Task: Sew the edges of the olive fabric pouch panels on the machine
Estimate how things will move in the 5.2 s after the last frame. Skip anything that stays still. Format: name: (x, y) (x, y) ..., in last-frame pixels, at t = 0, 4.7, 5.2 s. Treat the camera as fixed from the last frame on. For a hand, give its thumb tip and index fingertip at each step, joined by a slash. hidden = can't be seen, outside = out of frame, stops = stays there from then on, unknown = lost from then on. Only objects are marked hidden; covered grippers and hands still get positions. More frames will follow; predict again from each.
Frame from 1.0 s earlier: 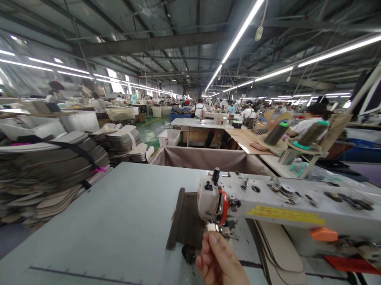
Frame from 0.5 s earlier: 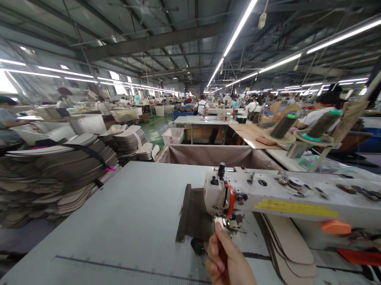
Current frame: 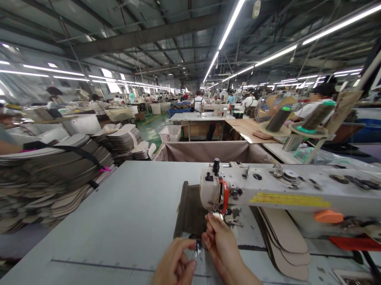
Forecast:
left hand: (192, 256)/(198, 242) (208, 213)/(209, 215) (207, 214)/(208, 215)

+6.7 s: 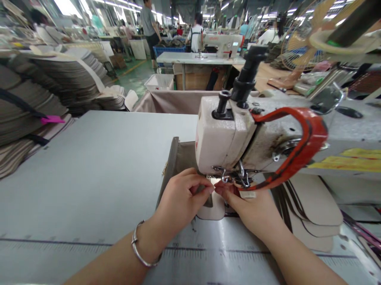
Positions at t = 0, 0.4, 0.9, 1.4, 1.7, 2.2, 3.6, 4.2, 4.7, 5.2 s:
left hand: (209, 188)/(215, 189) (205, 182)/(208, 184) (204, 179)/(204, 182) (204, 178)/(205, 182) (204, 178)/(205, 181) (205, 178)/(206, 180) (205, 180)/(210, 183) (205, 178)/(209, 179) (205, 183)/(207, 184) (210, 184)/(214, 185)
right hand: (220, 189)/(217, 181) (221, 186)/(219, 184) (223, 186)/(220, 187) stops

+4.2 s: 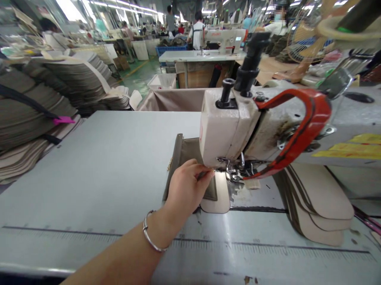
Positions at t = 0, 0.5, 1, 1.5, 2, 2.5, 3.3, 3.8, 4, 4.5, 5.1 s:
left hand: (210, 173)/(214, 173) (209, 177)/(211, 179) (214, 179)/(218, 180) (215, 181)/(218, 181) (215, 180)/(218, 179) (210, 172)/(209, 174) (209, 171)/(208, 173) (210, 171)/(209, 174) (210, 171)/(208, 174) stops

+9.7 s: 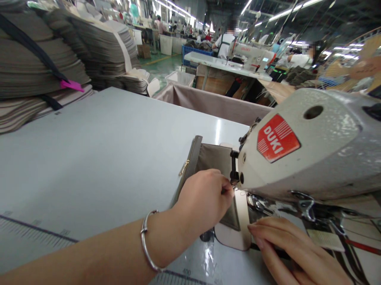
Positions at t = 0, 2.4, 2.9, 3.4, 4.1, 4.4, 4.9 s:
right hand: (265, 246)/(252, 234) (245, 205)/(248, 209) (247, 198)/(250, 204) (249, 198)/(251, 199) (247, 197)/(251, 205) (244, 198)/(249, 207) (247, 198)/(242, 200)

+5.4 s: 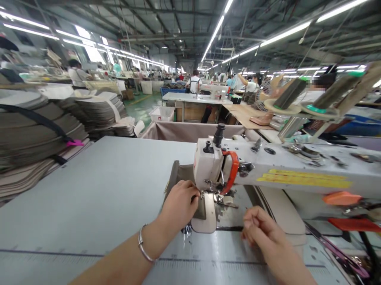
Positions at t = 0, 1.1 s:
olive zippered pouch panel with beige backing: (190, 195) (187, 223)
left hand: (195, 196)/(201, 200) (198, 253)/(198, 255)
right hand: (248, 220)/(248, 225) (218, 284)/(208, 274)

